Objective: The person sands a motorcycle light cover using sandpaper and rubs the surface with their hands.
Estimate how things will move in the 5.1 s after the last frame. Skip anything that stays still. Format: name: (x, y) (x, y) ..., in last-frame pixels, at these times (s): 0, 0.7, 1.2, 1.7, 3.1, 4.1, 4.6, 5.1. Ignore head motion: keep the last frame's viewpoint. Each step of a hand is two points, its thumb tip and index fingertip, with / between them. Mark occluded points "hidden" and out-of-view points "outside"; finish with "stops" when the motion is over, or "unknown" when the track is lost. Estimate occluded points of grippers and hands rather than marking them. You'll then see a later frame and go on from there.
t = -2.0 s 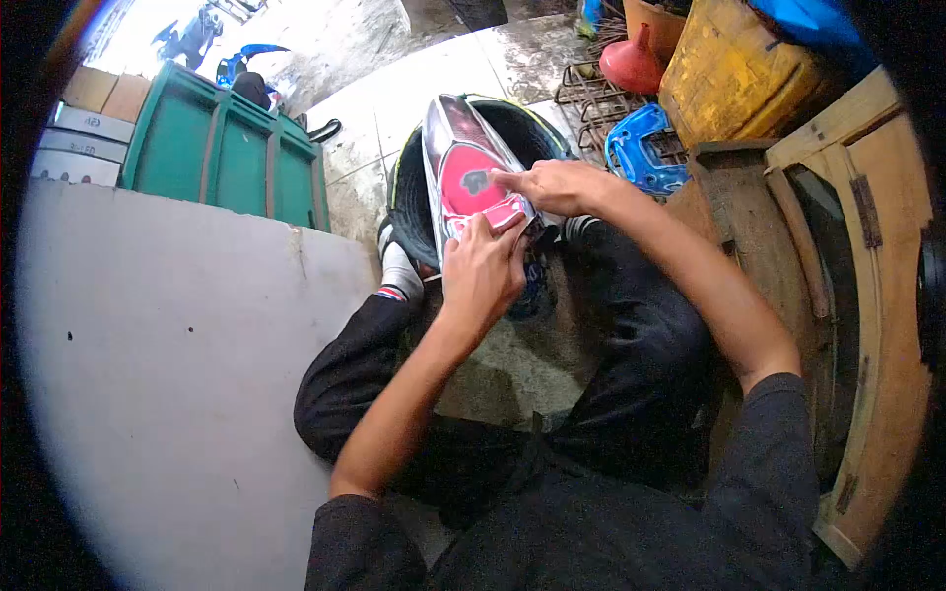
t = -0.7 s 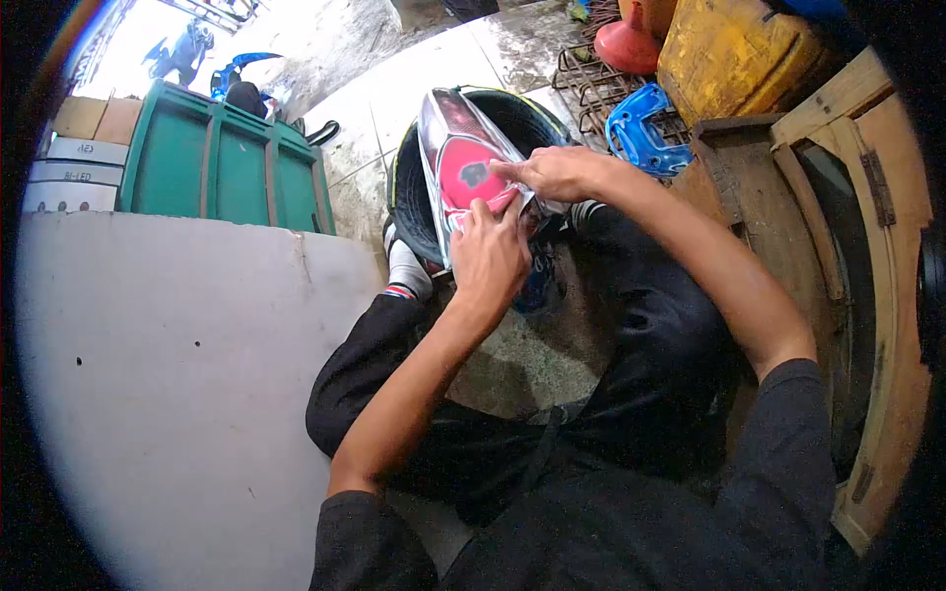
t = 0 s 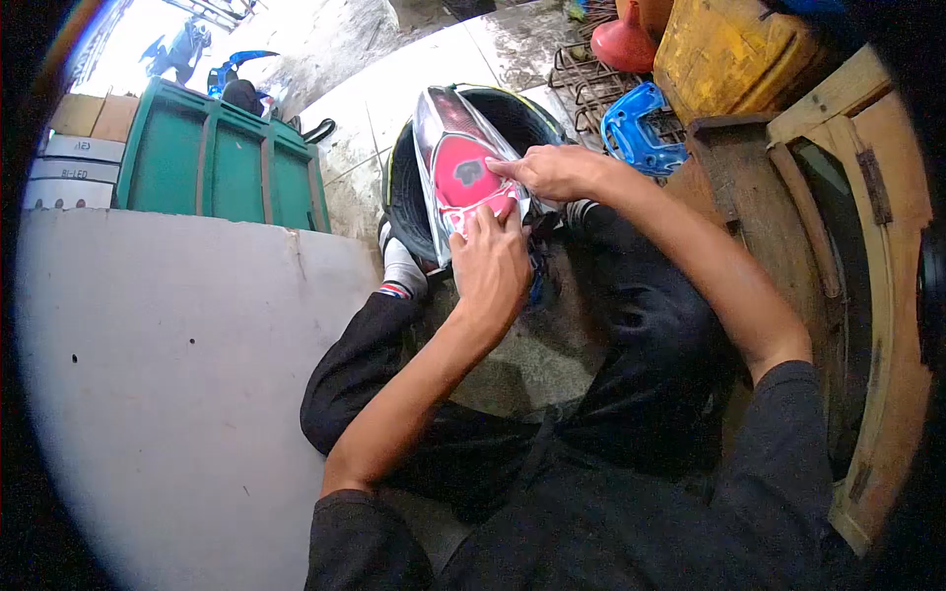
left hand: (522, 230)/(509, 200) (524, 224)/(506, 199) (525, 217)/(509, 190) (518, 213)/(506, 193) (524, 230)/(510, 204) (518, 232)/(514, 205) stops

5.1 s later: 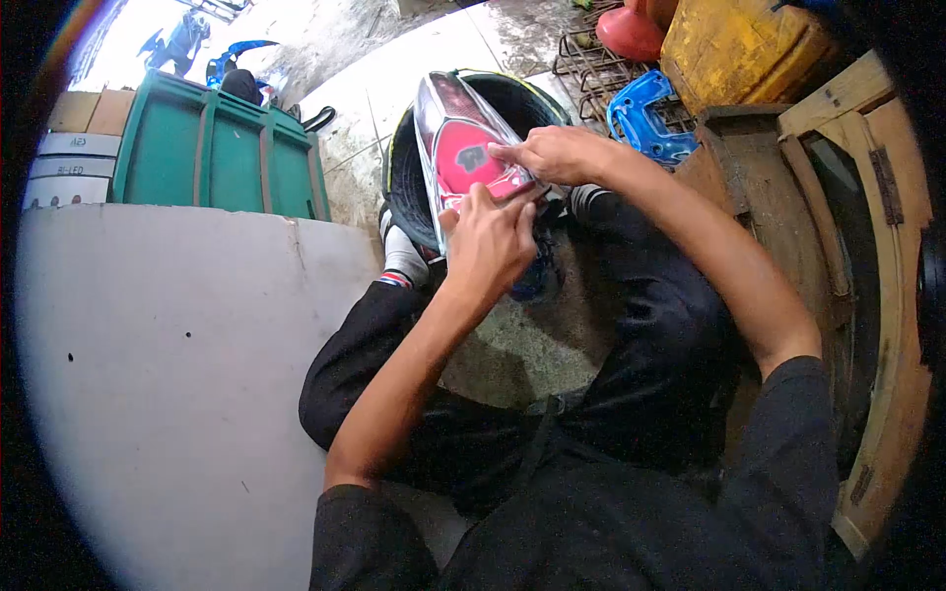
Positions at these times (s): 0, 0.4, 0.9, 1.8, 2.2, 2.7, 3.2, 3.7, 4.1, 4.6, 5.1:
small piece of sandpaper: (535, 191) (523, 183) (525, 185) (510, 178) (505, 183) (509, 177) (514, 174) (514, 178) (514, 179) (511, 182) (519, 184)
left hand: (526, 213)/(526, 194) (517, 205)/(516, 188) (517, 207)/(522, 184) (502, 194)/(503, 176) (502, 209)/(506, 190) (501, 195)/(505, 178) (506, 196)/(506, 176) (513, 199)/(513, 181) (503, 195)/(504, 177) (501, 199)/(504, 181) (506, 200)/(514, 182)

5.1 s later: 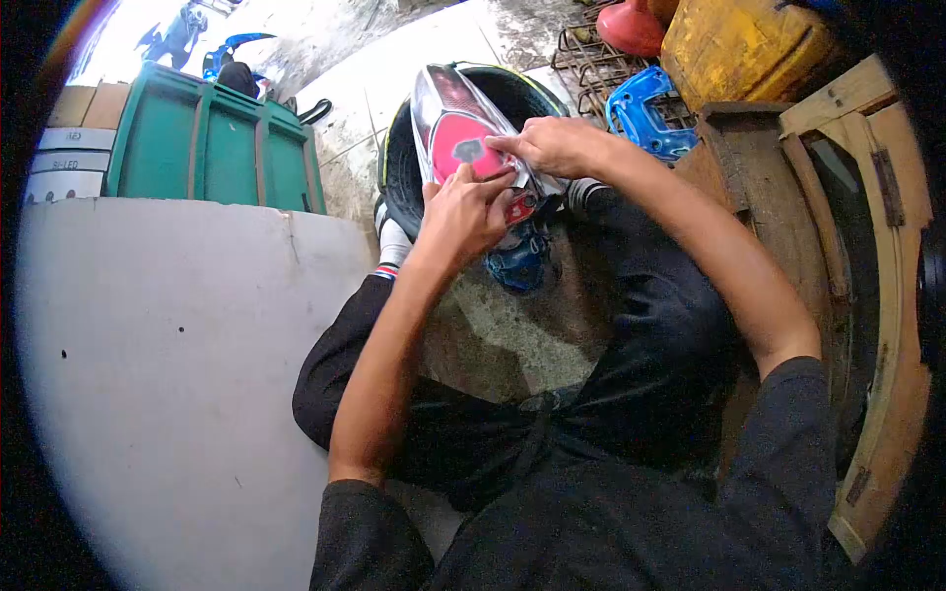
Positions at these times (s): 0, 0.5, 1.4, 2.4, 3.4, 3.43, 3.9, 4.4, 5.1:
small piece of sandpaper: (517, 177) (528, 186) (516, 176) (522, 178) (521, 180) (510, 174) (510, 175) (506, 173) (523, 204)
left hand: (504, 193)/(512, 175) (512, 206)/(522, 191) (507, 197)/(511, 181) (509, 195)/(513, 178) (506, 202)/(510, 187) (504, 198)/(507, 182) (497, 194)/(502, 176) (508, 196)/(512, 179) (513, 221)/(516, 202)

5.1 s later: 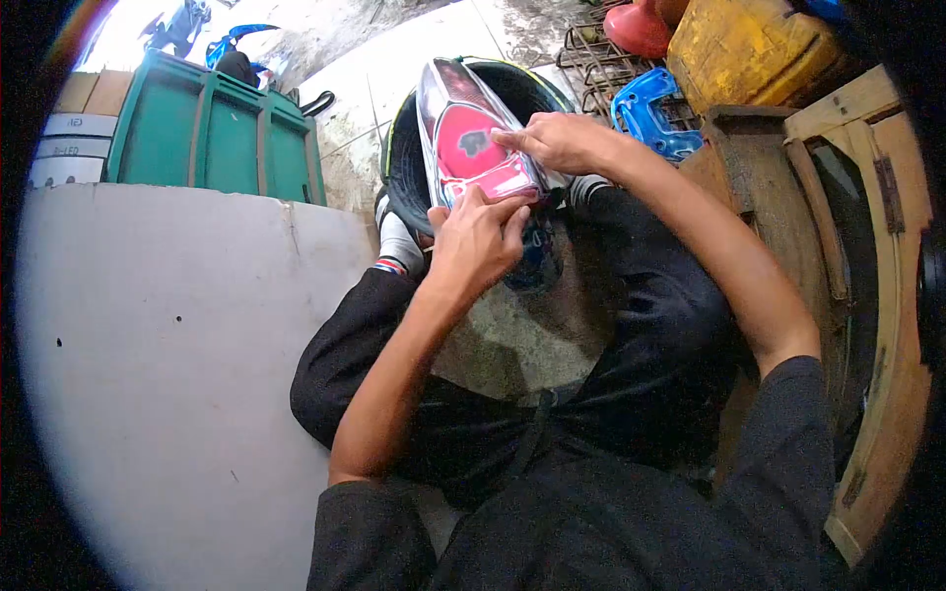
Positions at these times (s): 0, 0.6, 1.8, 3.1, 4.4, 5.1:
small piece of sandpaper: (529, 198) (522, 185) (522, 182) (530, 183) (533, 186) (503, 179)
left hand: (519, 215)/(522, 196) (516, 208)/(516, 187) (521, 209)/(518, 190) (532, 210)/(527, 176) (537, 213)/(528, 184) (515, 200)/(497, 177)
right hand: (496, 143)/(506, 150) (506, 142)/(492, 141) stops

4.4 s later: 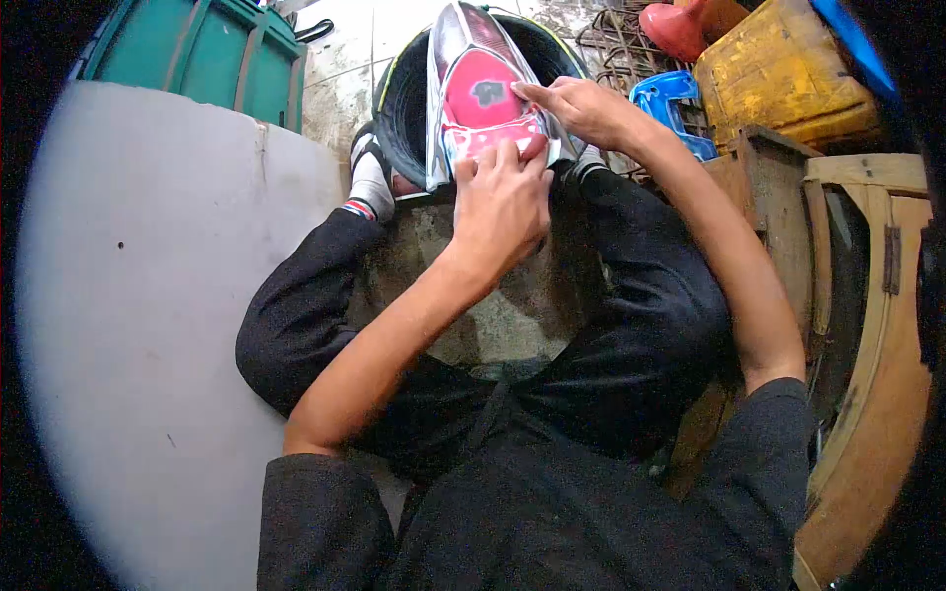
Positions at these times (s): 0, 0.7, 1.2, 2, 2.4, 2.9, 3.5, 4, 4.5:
small piece of sandpaper: (548, 149) (517, 134) (529, 140) (540, 147) (505, 133) (525, 135) (499, 131) (496, 148) (478, 132)
left hand: (546, 178)/(542, 146) (525, 160)/(510, 131) (525, 163)/(513, 139) (541, 175)/(531, 149) (509, 156)/(491, 132) (519, 161)/(511, 143) (492, 156)/(480, 142) (504, 167)/(479, 164) (478, 162)/(467, 148)

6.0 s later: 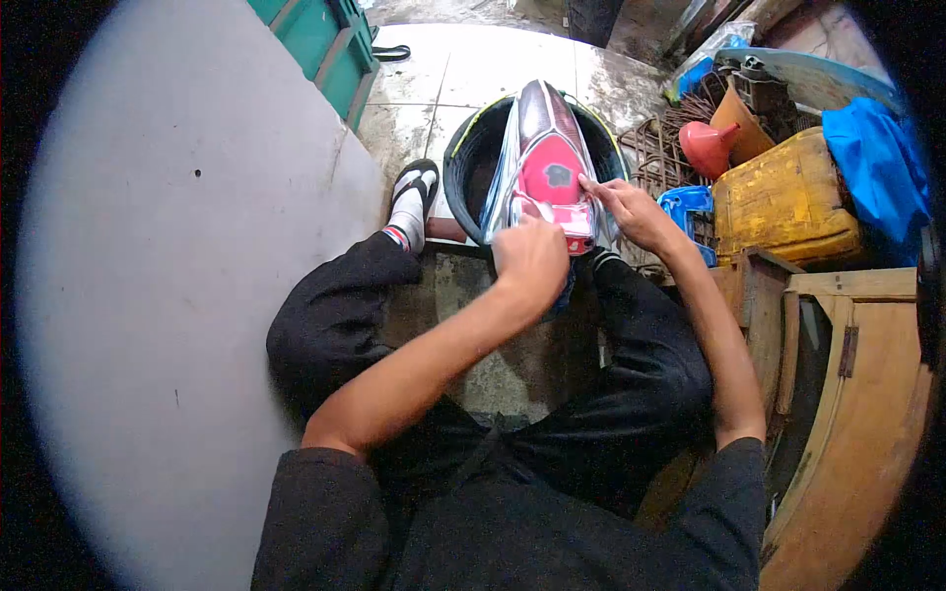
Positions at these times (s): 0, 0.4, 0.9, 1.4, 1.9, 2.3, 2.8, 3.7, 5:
small piece of sandpaper: (537, 216) (521, 192) (548, 212) (545, 213) (524, 196) (542, 212) (522, 190) (529, 197) (540, 203)
left hand: (544, 237)/(532, 234) (531, 219)/(523, 218) (542, 229)/(535, 226) (547, 234)/(539, 237) (538, 224)/(531, 223) (544, 234)/(536, 240) (530, 215)/(520, 218) (534, 220)/(528, 223) (544, 230)/(536, 234)

